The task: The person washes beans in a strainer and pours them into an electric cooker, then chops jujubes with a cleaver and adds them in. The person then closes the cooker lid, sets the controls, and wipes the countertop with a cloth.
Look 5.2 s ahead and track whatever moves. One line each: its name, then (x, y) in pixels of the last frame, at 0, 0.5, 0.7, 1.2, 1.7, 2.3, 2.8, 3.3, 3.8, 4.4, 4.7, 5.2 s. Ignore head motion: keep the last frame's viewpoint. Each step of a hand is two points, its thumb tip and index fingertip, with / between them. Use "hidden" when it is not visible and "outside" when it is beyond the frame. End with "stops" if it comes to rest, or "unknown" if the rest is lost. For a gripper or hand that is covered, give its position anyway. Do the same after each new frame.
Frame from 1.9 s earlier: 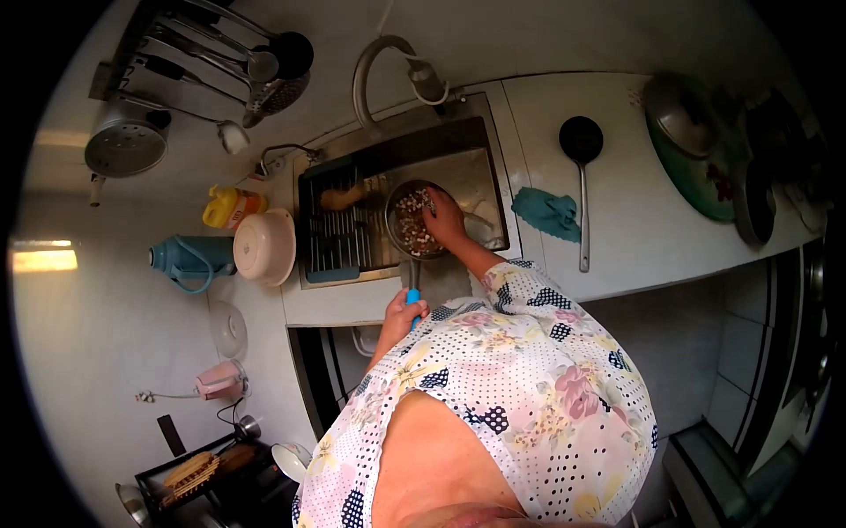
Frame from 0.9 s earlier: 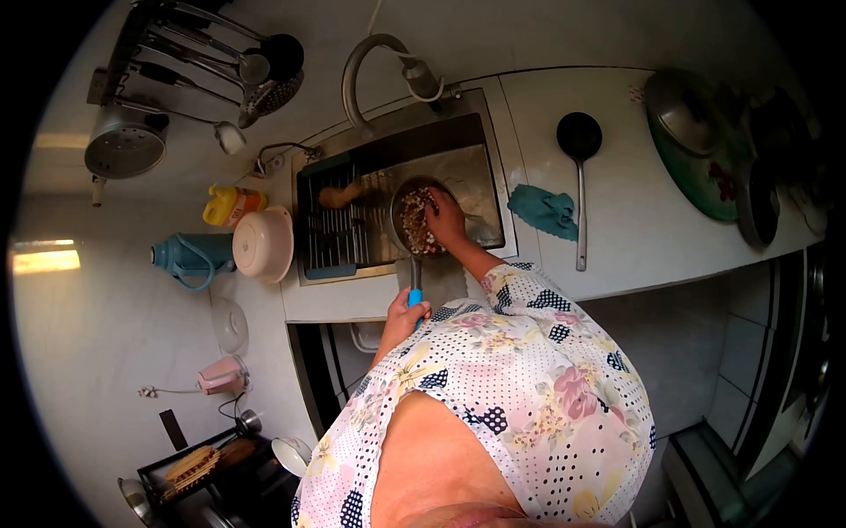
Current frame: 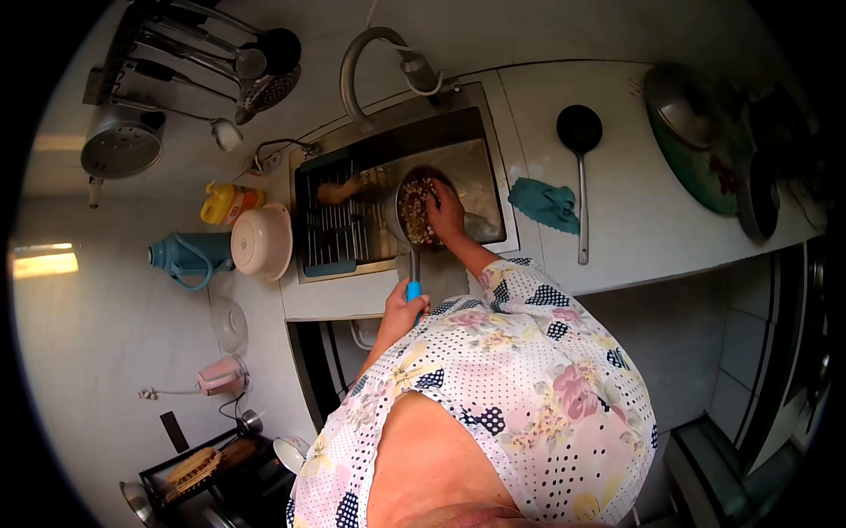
steel saucepan with blue handle: (423, 209) (422, 202) (422, 201) (420, 191) (426, 188) (427, 180) (428, 176) (428, 176) (432, 181) (443, 184) (444, 187) (552, 193)
mixed beans: (418, 211) (418, 204) (418, 202) (423, 190) (433, 182) hidden hidden hidden hidden hidden hidden (564, 190)
left hand: (427, 295)/(421, 289) (425, 292)/(419, 277) (424, 289)/(419, 276) (425, 284)/(418, 261) (431, 279)/(415, 256) (434, 272)/(416, 249) (435, 270)/(418, 247) (436, 273)/(419, 248) (439, 280)/(424, 252) (447, 285)/(433, 254) (449, 285)/(435, 259) (517, 310)/(518, 280)
right hand: (429, 196)/(434, 179) (429, 190)/(437, 174) (429, 187)/(437, 172) (431, 176)/(441, 160) (439, 174)/(449, 162) (438, 166)/(450, 155) (440, 162)/(451, 151) (438, 160)/(450, 150) (443, 167)/(456, 155) (455, 171)/(467, 160) (455, 175)/(467, 163) (518, 200)/(512, 185)

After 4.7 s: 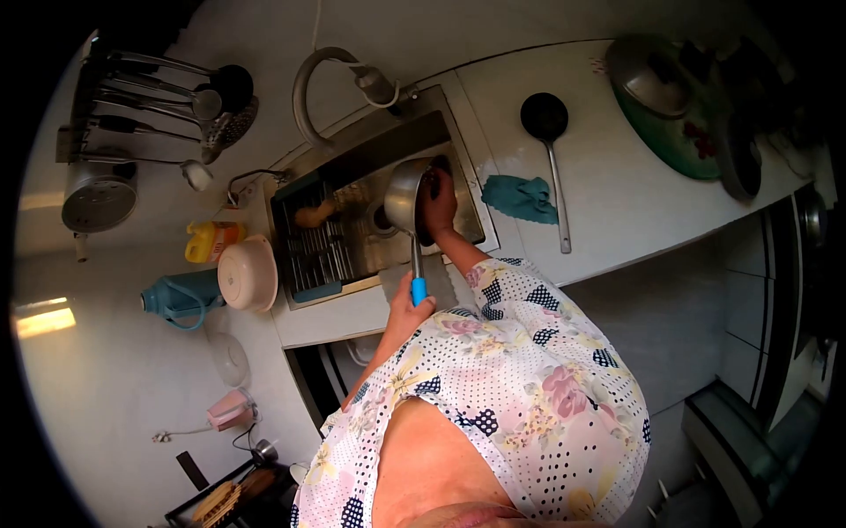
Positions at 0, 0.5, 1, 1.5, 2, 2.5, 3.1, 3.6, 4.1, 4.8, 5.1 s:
steel saucepan with blue handle: (412, 199) (521, 190) (738, 251) (765, 269) (813, 198) hidden (784, 116) (788, 113) (782, 103) (781, 93) (783, 101)
mixed beans: hidden (520, 184) (709, 248) (740, 263) (790, 187) (769, 104) (739, 96) hidden hidden (740, 86) (740, 86)
left hand: (431, 297)/(414, 272) (500, 313)/(498, 282) (704, 321)/(709, 303) (728, 305)/(733, 296) (794, 232)/(793, 222) (806, 179)/(800, 163) (785, 140)/(778, 133) (788, 141)/(785, 138) (787, 148)/(776, 127) (783, 134)/(774, 122) (780, 123)/(779, 124)
right hand: (423, 184)/(434, 170) (488, 202)/(479, 188) (768, 228)/(750, 207) (774, 261)/(779, 247) (803, 206)/(802, 198) (802, 190)/(799, 183) (779, 210)/(777, 206) (753, 179)/(752, 172) (740, 155)/(738, 152) (748, 169)/(747, 169) (765, 186)/(766, 186)

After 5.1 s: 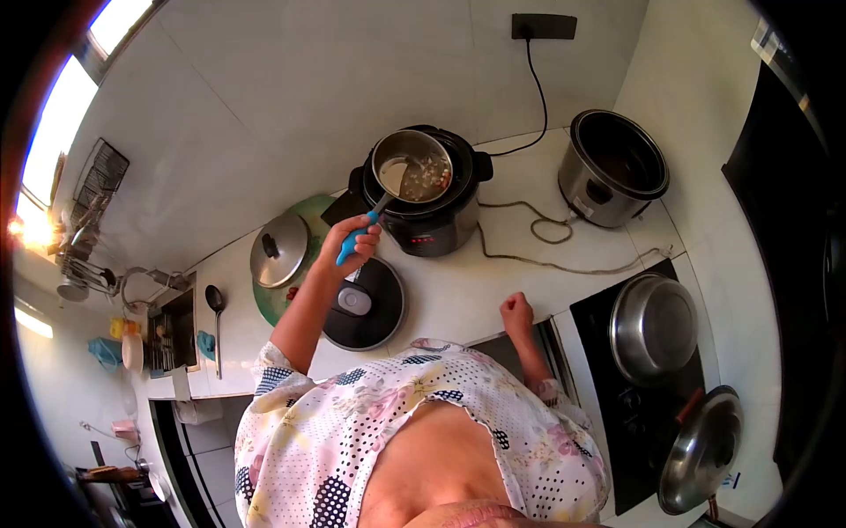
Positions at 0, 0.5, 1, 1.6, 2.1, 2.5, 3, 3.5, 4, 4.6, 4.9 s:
steel saucepan with blue handle: (411, 166) (403, 158) (388, 144) (365, 158) (322, 175) (245, 270) (235, 346) (229, 322) stops
black and grey cooker lid: (360, 302) (360, 302) (360, 302) (360, 302) (360, 302) (360, 302) (360, 302) (360, 302) (351, 288) (363, 296) (440, 309)
left hand: (366, 218)/(376, 219) (366, 227)/(375, 220) (355, 243)/(351, 213) (329, 267)/(331, 239) (286, 302)/(300, 272) (262, 351)/(268, 328) (261, 377)/(261, 368) (244, 352)/(247, 346) (239, 360)/(239, 360) (227, 335)/(224, 327) (249, 322)/(248, 314)
right hand: (505, 302)/(510, 301) (501, 313)/(504, 311) (480, 306)/(483, 305) (426, 172)/(427, 164) (419, 221)/(417, 217) (445, 290)/(444, 288) (410, 320)/(410, 312) (321, 304)/(320, 296) (337, 285)/(341, 266) (349, 300)/(350, 282) (431, 312)/(436, 295)

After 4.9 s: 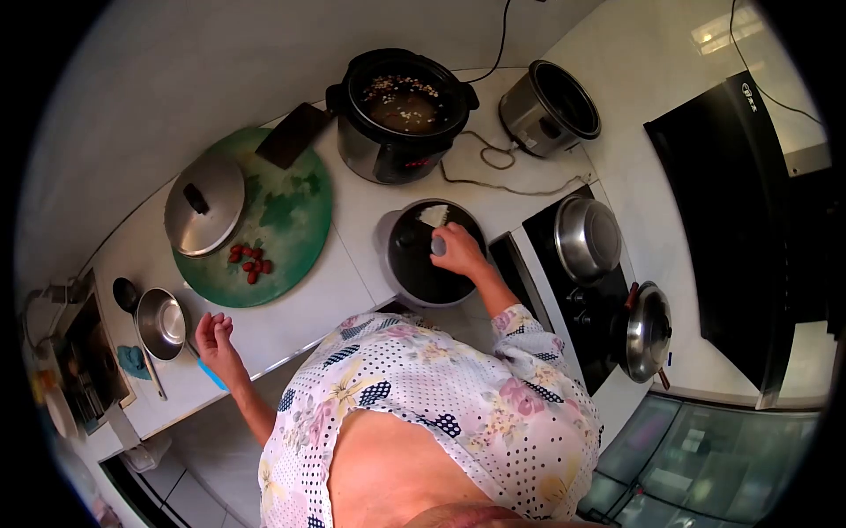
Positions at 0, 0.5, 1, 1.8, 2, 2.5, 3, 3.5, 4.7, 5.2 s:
black and grey cooker lid: (434, 252) (471, 227) (473, 209) (466, 201) stops
cleaver: (293, 135) (293, 135) (293, 135) (305, 140) (303, 140) (281, 142) (232, 177) (244, 232) (263, 228) (262, 228)
left hand: (216, 325)/(209, 313) (271, 290)/(261, 277) (270, 292)/(262, 282) (257, 331)/(252, 321) (254, 325)/(250, 317) (258, 321)/(254, 309) (260, 320)/(258, 307) (270, 279)/(277, 272) (296, 290)/(292, 282) (293, 289)/(287, 279)
right hand: (435, 256)/(438, 238) (475, 228)/(478, 212) (479, 203)/(484, 184) (334, 116)/(349, 119) (325, 111)/(338, 115) (308, 101)/(316, 98) (257, 186)/(261, 173) (286, 275)/(270, 261) (470, 90)/(462, 91) (474, 105)/(469, 114)

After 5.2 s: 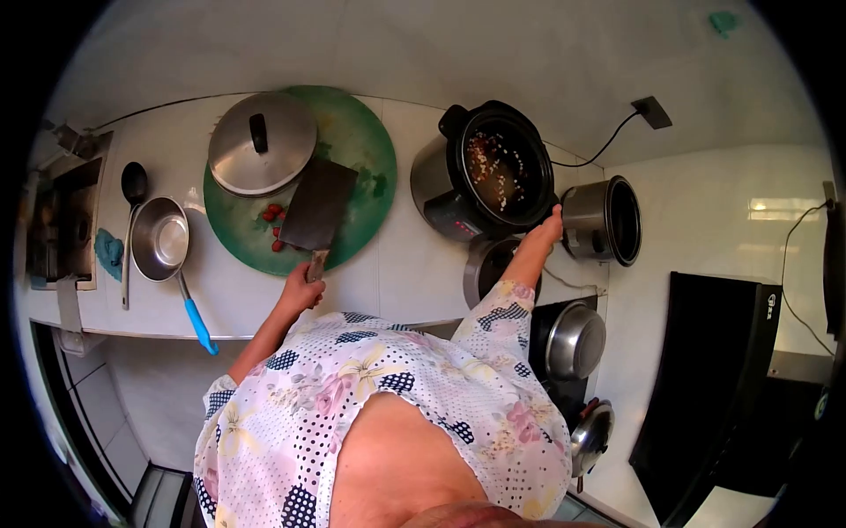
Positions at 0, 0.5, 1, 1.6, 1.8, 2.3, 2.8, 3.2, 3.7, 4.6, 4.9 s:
cleaver: (319, 207) (314, 203) (318, 205) (331, 200) (331, 200) (331, 200) (317, 205) (320, 208) (400, 196) (350, 235) (347, 235)
red jujube: hidden hidden hidden hidden hidden hidden hidden hidden (296, 240) (327, 227) (326, 229)
left hand: (322, 284)/(318, 270) (316, 279)/(311, 267) (319, 276)/(308, 257) (453, 189)/(433, 160) (450, 173)/(431, 152) (459, 159)/(438, 142) (315, 269)/(308, 244) (322, 306)/(315, 295) (291, 262)/(292, 255) (327, 226)/(330, 219) (329, 229)/(331, 226)
right hand: (561, 203)/(549, 205) (520, 239)/(506, 230) (548, 236)/(539, 229) (550, 217)/(542, 210) (549, 219)/(541, 209) (553, 212)/(546, 200) (434, 266)/(431, 261) (316, 261)/(317, 262) (377, 274)/(377, 265) (350, 294)/(353, 278) (346, 293)/(350, 277)

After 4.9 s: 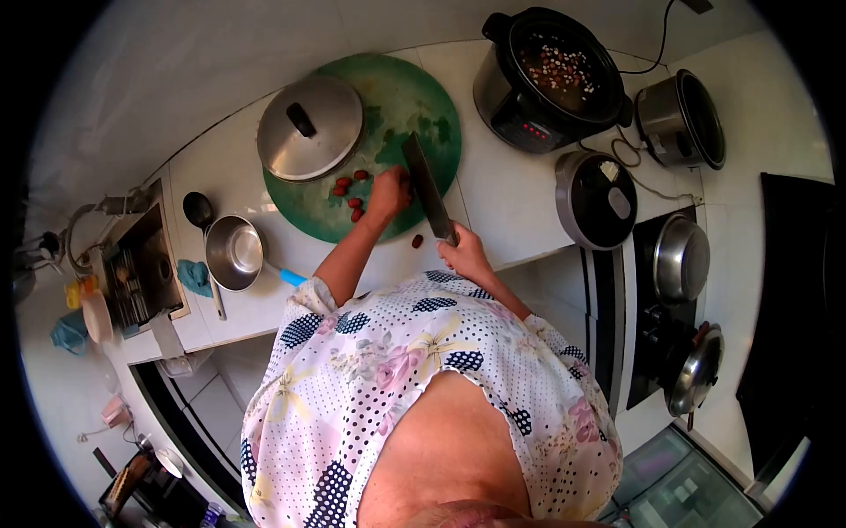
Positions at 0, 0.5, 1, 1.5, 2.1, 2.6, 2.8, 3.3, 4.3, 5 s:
cleaver: (426, 185) (423, 185) (424, 176) (425, 175) (466, 185) (432, 198) (430, 198) (427, 195) (425, 192) (413, 184)
red jujube: (418, 242) (418, 242) (418, 242) (418, 242) (424, 240) (401, 196) (402, 194) (402, 194) (396, 186) hidden
left hand: (406, 184)/(407, 180) (408, 186)/(406, 176) (406, 186)/(404, 179) (407, 174)/(405, 171) (422, 248)/(425, 243) (399, 199)/(395, 186) (399, 194)/(400, 185) (410, 196)/(404, 186) (410, 190)/(411, 183) (399, 182)/(400, 179)
right hand: (438, 243)/(439, 226) (441, 246)/(440, 229) (443, 232)/(441, 224) (443, 237)/(441, 222) (471, 247)/(472, 240) (452, 259)/(449, 240) (449, 256)/(447, 239) (448, 253)/(445, 236) (449, 246)/(447, 233) (437, 245)/(438, 241)

